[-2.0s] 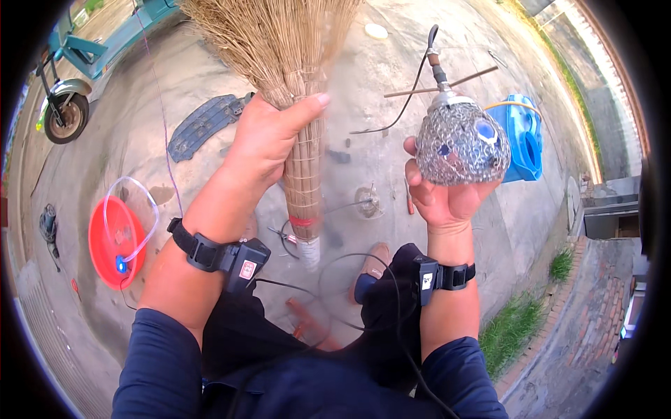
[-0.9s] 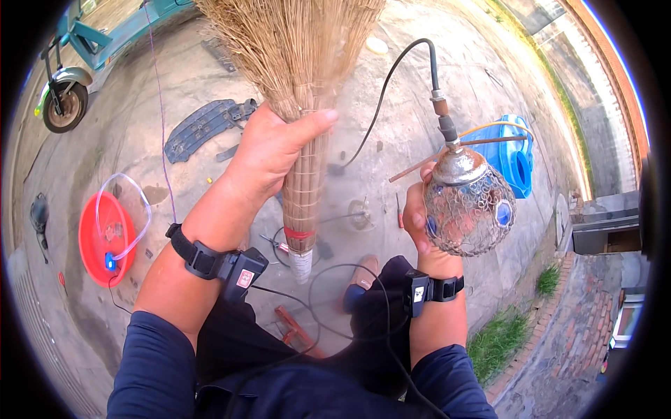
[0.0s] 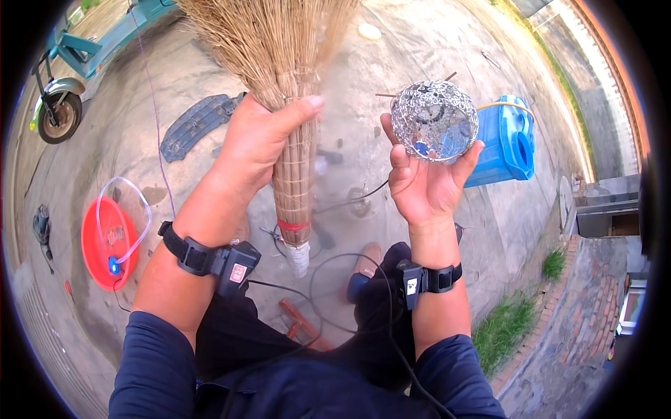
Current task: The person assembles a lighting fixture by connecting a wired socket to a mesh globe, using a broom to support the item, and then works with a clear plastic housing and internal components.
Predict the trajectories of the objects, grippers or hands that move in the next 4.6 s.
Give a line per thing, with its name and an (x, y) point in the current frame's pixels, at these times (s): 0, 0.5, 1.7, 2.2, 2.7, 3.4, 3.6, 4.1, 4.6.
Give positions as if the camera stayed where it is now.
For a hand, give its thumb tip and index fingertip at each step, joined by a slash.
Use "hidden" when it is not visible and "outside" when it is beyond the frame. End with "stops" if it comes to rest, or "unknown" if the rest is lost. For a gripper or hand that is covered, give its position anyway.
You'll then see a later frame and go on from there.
straw hand broom: (287, 89) hidden (338, 101) (356, 98) (352, 117) (263, 116) (237, 121) (250, 158) (250, 158)
wire mesh globe lamp with cord: (434, 122) (431, 120) (500, 135) (495, 130) (493, 129) (492, 137) (491, 137) (447, 121) (378, 128)
right hand: (488, 145)/(422, 102) (481, 139)/(421, 103) (519, 150)/(498, 129) (505, 142)/(488, 121) (492, 138)/(480, 120) (517, 150)/(491, 129) (520, 153)/(489, 126) (483, 138)/(441, 108) (401, 170)/(368, 134)

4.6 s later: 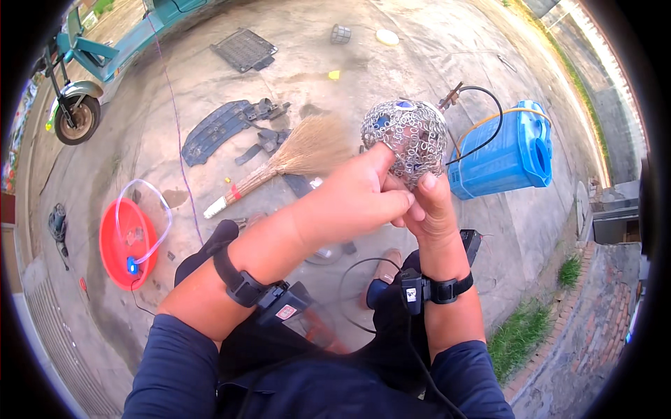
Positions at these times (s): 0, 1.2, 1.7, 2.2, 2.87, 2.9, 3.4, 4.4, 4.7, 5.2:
wire mesh globe lamp with cord: (405, 138) (415, 131) (398, 130) (424, 129) (395, 129) (393, 129) (401, 135) (384, 187) (382, 169) (372, 165)
left hand: (408, 199)/(425, 161) (399, 178)/(414, 157) (405, 178)/(404, 168) (350, 116)/(341, 131) (406, 163)/(411, 163) (406, 164)/(410, 166) (365, 131)/(350, 132) (379, 162)/(376, 147) (383, 181)/(381, 144) (362, 167)/(366, 143)
right hand: (427, 179)/(394, 143) (438, 158)/(408, 127) (425, 149)/(396, 128) (464, 136)/(417, 117) (441, 146)/(388, 145) (436, 149)/(385, 146) (421, 148)/(406, 122) (375, 184)/(389, 144) (370, 182)/(393, 138) (388, 181)/(418, 125)

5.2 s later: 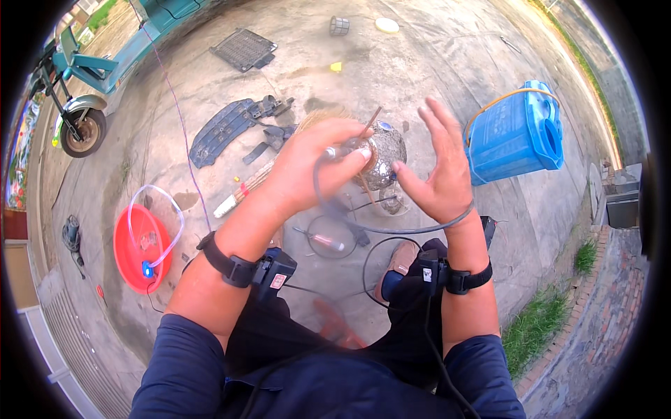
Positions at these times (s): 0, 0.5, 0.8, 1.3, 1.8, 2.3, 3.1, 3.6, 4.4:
wire mesh globe lamp with cord: (375, 154) (396, 142) (403, 153) (401, 155) (410, 151) (414, 151) (426, 149) (432, 171) (407, 179)
left hand: (365, 157)/(367, 132) (370, 176)/(387, 146) (375, 192)/(401, 168) (376, 194)/(402, 171) (378, 194)/(406, 175) unknown
right hand: (394, 170)/(419, 110) (414, 136)/(406, 116) (422, 132)/(417, 118) (425, 133)/(416, 121) (430, 132)/(422, 116) (445, 140)/(429, 114) (457, 139)/(439, 112) (483, 164)/(457, 129) (456, 160)/(426, 132)

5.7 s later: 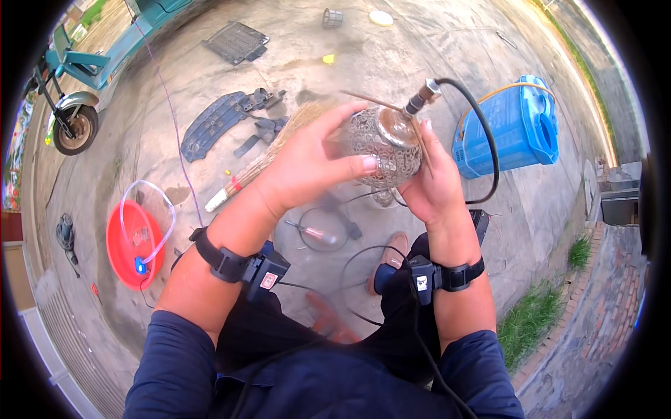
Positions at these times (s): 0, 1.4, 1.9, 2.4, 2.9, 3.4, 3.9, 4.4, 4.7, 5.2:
wire mesh globe lamp with cord: (382, 147) (379, 146) (379, 144) (383, 145) (383, 140) (386, 137) (388, 162) (415, 165) (396, 164) (367, 136)
left hand: (377, 168)/(369, 109) (368, 146)/(366, 116) (361, 137)/(363, 115) (355, 129)/(368, 130) (368, 137)/(369, 129) (358, 131)/(370, 135) (384, 176)/(372, 132) (356, 126)/(354, 131) (396, 194)/(383, 127) (382, 174)/(350, 110)
right hand: (426, 122)/(387, 115) (410, 135)/(395, 110) (402, 169)/(399, 109) (404, 167)/(392, 115) (415, 141)/(394, 114) (420, 145)/(395, 110) (428, 135)/(391, 118) (438, 148)/(415, 113) (418, 145)/(400, 110) (494, 125)/(461, 98)

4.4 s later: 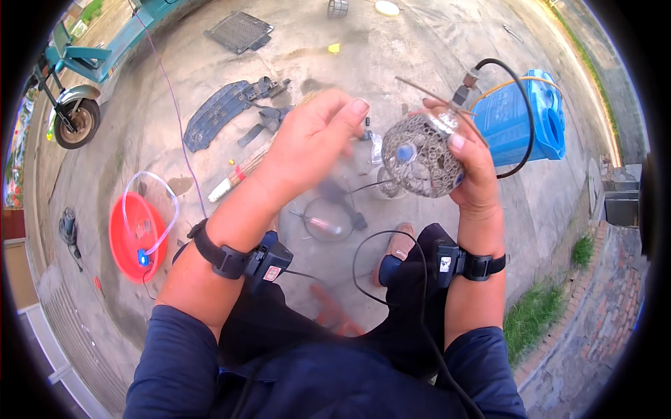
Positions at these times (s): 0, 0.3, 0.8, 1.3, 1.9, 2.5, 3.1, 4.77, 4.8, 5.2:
wire mesh globe lamp with cord: (424, 155) (404, 154) (374, 125) (493, 144) (513, 265) (475, 292) (460, 291) hidden hidden hidden
left hand: (365, 113)/(363, 119) (406, 184)/(392, 116) (392, 163)/(358, 97) (390, 153)/(367, 89) (379, 146)/(366, 98) (356, 143)/(350, 104) (363, 144)/(353, 104) (251, 111)/(239, 95) (240, 116)/(229, 101) (200, 187)/(195, 179)
right hand: (449, 138)/(425, 102) (430, 134)/(410, 98) (506, 116)/(472, 89) (624, 157)/(610, 132) (574, 270)/(567, 267) (505, 317)/(500, 315) (495, 318)/(485, 318) (390, 178)/(399, 185) (390, 179)/(399, 184) (408, 173)/(406, 169)

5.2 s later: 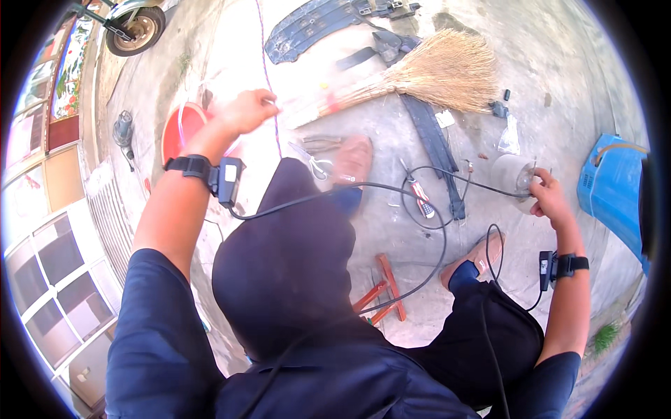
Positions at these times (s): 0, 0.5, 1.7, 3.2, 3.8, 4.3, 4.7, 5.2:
clear cylindrical lamp housing with cord: (516, 180) (534, 121) (591, 120) (639, 202) (639, 199) (632, 209) (625, 208) (623, 209)
rusty metal pliers: (321, 142) (325, 144) (310, 110) (612, 253) (574, 102) (540, 172) (549, 177) (549, 186)
left hand: (282, 113)/(276, 100) (315, 156)/(318, 135) (300, 123)/(297, 126) (571, 274)/(571, 255) (539, 171)/(539, 103) (501, 217)/(509, 182) (483, 184)/(517, 143) (484, 174)/(519, 136)
right hand: (533, 186)/(530, 176) (561, 159)/(557, 131) (608, 193)/(609, 148) (616, 219)/(620, 188) (628, 217)/(626, 191) (628, 211)/(619, 195) (623, 208)/(616, 194) (621, 207)/(614, 193)

